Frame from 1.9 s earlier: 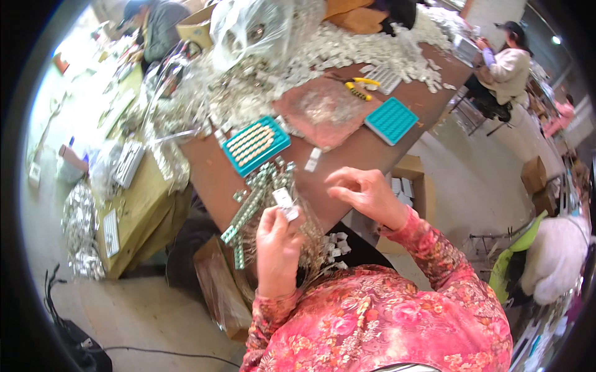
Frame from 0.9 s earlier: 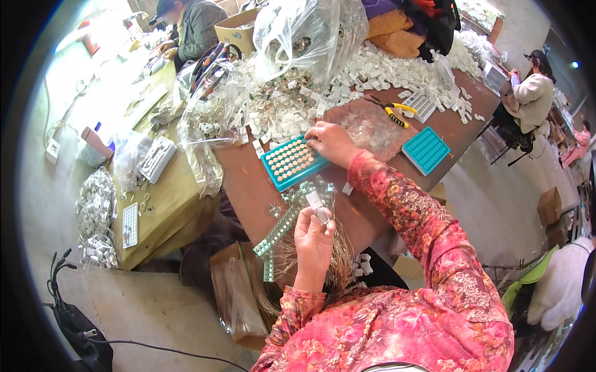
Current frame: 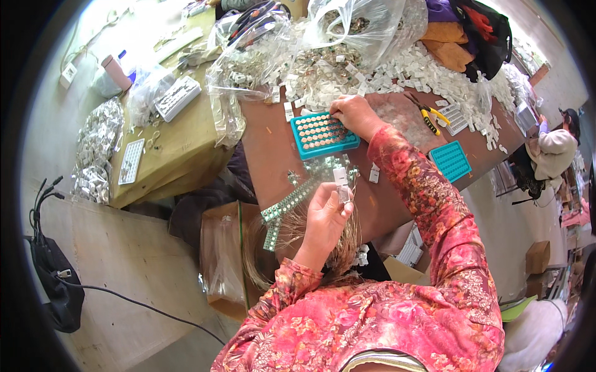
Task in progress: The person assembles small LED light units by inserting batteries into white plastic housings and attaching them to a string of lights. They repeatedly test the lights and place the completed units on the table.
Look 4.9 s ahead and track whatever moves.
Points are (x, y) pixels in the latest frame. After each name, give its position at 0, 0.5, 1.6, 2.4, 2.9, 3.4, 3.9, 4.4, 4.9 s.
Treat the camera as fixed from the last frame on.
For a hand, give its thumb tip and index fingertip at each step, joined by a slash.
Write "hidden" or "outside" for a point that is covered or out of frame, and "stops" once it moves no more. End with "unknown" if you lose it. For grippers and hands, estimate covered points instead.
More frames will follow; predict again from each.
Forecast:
white battery housing with LED wire: (343, 185) (346, 185) (353, 188) (346, 183) (348, 186) (345, 188) (358, 200) (353, 204) (350, 200)
left hand: (332, 193)/(336, 184) (336, 194)/(338, 187) (343, 191)/(347, 188) (337, 190)/(339, 184) (342, 194)/(343, 187) (339, 191)/(341, 188) (348, 200)/(351, 193) (342, 200)/(355, 190) (351, 205)/(361, 196)
right hand: (335, 115)/(334, 113) (362, 171)/(362, 166) (360, 195)/(355, 189) (347, 124)/(347, 120) (355, 191)/(356, 186) (357, 202)/(351, 193) (363, 188)/(360, 182) (358, 212)/(355, 199) (364, 215)/(365, 203)

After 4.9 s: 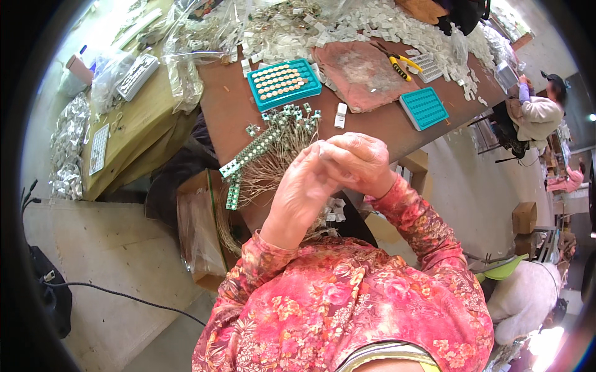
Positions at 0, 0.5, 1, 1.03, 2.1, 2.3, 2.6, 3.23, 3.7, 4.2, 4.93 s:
white battery housing with LED wire: (312, 146) (310, 143) (313, 144) (312, 144) (312, 146) (313, 146) (313, 146) (316, 147) (327, 151) (337, 157) (341, 159)
left hand: (312, 150)/(324, 141) (298, 143)/(303, 134) (300, 145)/(303, 134) (300, 145)/(304, 134) (298, 144)/(305, 136) (298, 144)/(305, 137) (298, 143)/(305, 136) (300, 144)/(308, 135) (315, 146)/(324, 137) (329, 151)/(335, 143) (330, 153)/(340, 146)
right hand: (329, 161)/(327, 146) (386, 97)/(385, 92) (366, 83)/(367, 83) (365, 82)/(365, 82) (365, 92)/(365, 89) (366, 92)/(367, 90) (361, 90)/(360, 89) (352, 123)/(345, 118) (343, 147)/(331, 131) (350, 152)/(343, 141) (353, 158)/(357, 152)

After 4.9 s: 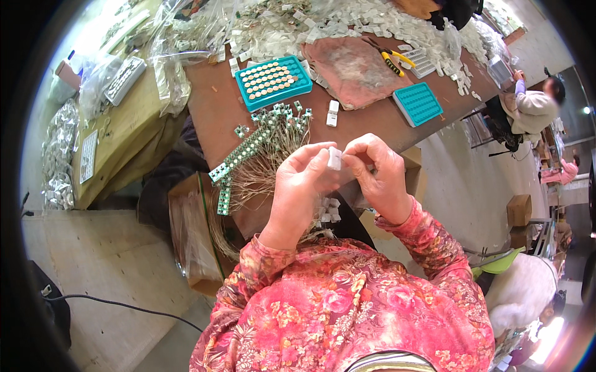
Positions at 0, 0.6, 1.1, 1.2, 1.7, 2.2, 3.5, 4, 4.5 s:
white battery housing with LED wire: (334, 159) (309, 158) (356, 256) hidden hidden hidden hidden hidden hidden
white hinged plastic housing: (332, 113) (332, 113) (361, 120) (381, 139) (343, 235) (310, 230) (257, 152) (313, 127) (322, 125)
left hand: (323, 153)/(333, 146) (299, 161)/(302, 147) (345, 264)/(355, 262) (347, 264)/(354, 259) (323, 227)/(337, 227) (307, 235)/(309, 224) (258, 165)/(258, 150) (310, 139)/(305, 131) (323, 144)/(318, 134)
right hand: (347, 158)/(351, 151) (361, 123)/(357, 109) (364, 127)/(364, 116) (381, 145)/(379, 129) (348, 242)/(344, 220) (307, 110)/(304, 110) (330, 141)/(331, 140) (343, 130)/(333, 129) (338, 142)/(337, 144)

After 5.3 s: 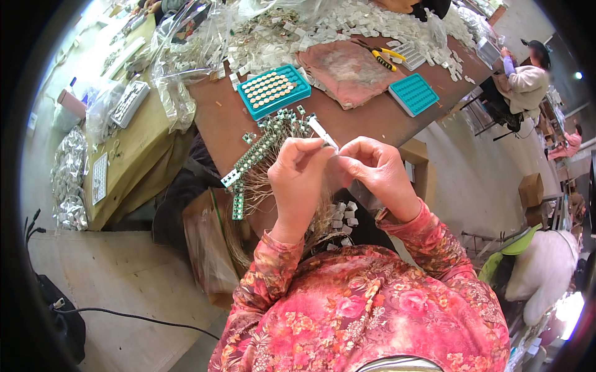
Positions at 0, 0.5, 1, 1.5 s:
white hinged plastic housing: (323, 134) (325, 139) (319, 140) (298, 129)
small circuit board with LED wire: (335, 151) (335, 156) (325, 150) (302, 140)
left hand: (327, 150)/(319, 144) (327, 155)/(320, 149) (312, 146)/(317, 143) (287, 139)/(290, 133)
right hand: (342, 159)/(341, 161) (344, 166)/(343, 166) (327, 165)/(328, 165) (315, 89)/(313, 85)

